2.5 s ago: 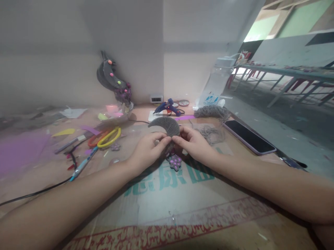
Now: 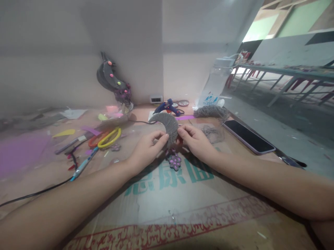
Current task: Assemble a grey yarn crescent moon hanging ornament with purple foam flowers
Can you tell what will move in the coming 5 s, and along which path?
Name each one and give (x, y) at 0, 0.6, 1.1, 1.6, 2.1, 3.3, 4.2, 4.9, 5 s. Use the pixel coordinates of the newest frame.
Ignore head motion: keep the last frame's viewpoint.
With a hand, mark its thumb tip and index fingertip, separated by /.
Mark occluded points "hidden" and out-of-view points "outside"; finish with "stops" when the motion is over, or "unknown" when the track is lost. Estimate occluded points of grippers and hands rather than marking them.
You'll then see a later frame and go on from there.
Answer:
grey yarn crescent moon ornament with purple flowers: (170, 125) (171, 124) (168, 125) (160, 124) (162, 124) (157, 123) (158, 123) (166, 144) (166, 144)
small pink thread snips with black blades: (180, 126) (180, 126) (180, 126) (178, 126) (177, 121) (176, 135) stops
left hand: (169, 135)/(169, 143) (169, 136)/(168, 144) (169, 135)/(165, 145) (163, 129)/(159, 140) (166, 132)/(160, 143) (162, 128)/(158, 140) (164, 130)/(159, 141) (162, 130)/(165, 140) (162, 128)/(168, 135)
right hand: (177, 128)/(179, 138) (172, 138)/(173, 138) (173, 135)/(177, 143) (180, 131)/(174, 124) (186, 126)/(176, 120) (179, 138)/(174, 131) (178, 140)/(173, 133) (179, 137)/(174, 131) (179, 136)/(174, 130)

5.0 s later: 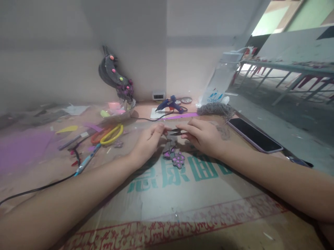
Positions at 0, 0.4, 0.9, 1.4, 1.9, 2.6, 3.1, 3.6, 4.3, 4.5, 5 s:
grey yarn crescent moon ornament with purple flowers: (170, 141) (172, 143) (171, 137) (171, 137) (171, 137) (176, 128) (178, 101) (175, 108) (132, 66) (121, 51) (169, 122)
small pink thread snips with black blades: (179, 132) (179, 132) (181, 128) (184, 124) (185, 123) (185, 127) stops
left hand: (165, 125)/(171, 132) (172, 134)/(171, 136) (164, 126)/(164, 132) (168, 129)/(165, 134) (146, 113)/(146, 110) (163, 129)/(165, 127) (157, 105)/(154, 89) (176, 131)/(170, 135) (142, 94)/(142, 97) (131, 86)/(132, 90) (174, 133)/(170, 138)
right hand: (183, 134)/(177, 127) (182, 134)/(176, 128) (181, 131)/(177, 125) (184, 126)/(178, 120) (184, 126)/(179, 120) (183, 126)/(178, 124) (186, 124)/(187, 130) (182, 131)/(186, 140) (207, 129)/(202, 142) (200, 128)/(195, 136) (181, 134)/(176, 136)

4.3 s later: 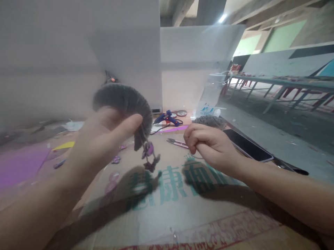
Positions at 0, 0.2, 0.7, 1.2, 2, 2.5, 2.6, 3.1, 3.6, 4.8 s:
grey yarn crescent moon ornament with purple flowers: (132, 104) (125, 97) (164, 140) (166, 140) (164, 139) stops
small pink thread snips with black blades: (179, 143) (179, 143) (179, 143) (179, 143) (179, 143) (180, 134) (182, 131) (175, 145) stops
left hand: (139, 116)/(139, 117) (130, 111)/(131, 113) (170, 147)/(166, 152) (169, 149)/(165, 156) (168, 149)/(163, 156) (167, 148)/(164, 154) (168, 148)/(164, 153) stops
right hand: (198, 144)/(194, 157) (192, 142)/(188, 151) (176, 148)/(172, 150) (172, 147)/(179, 156) (181, 136)/(175, 132) (184, 134)/(178, 129) (187, 130)/(180, 126) (178, 145)/(174, 139) stops

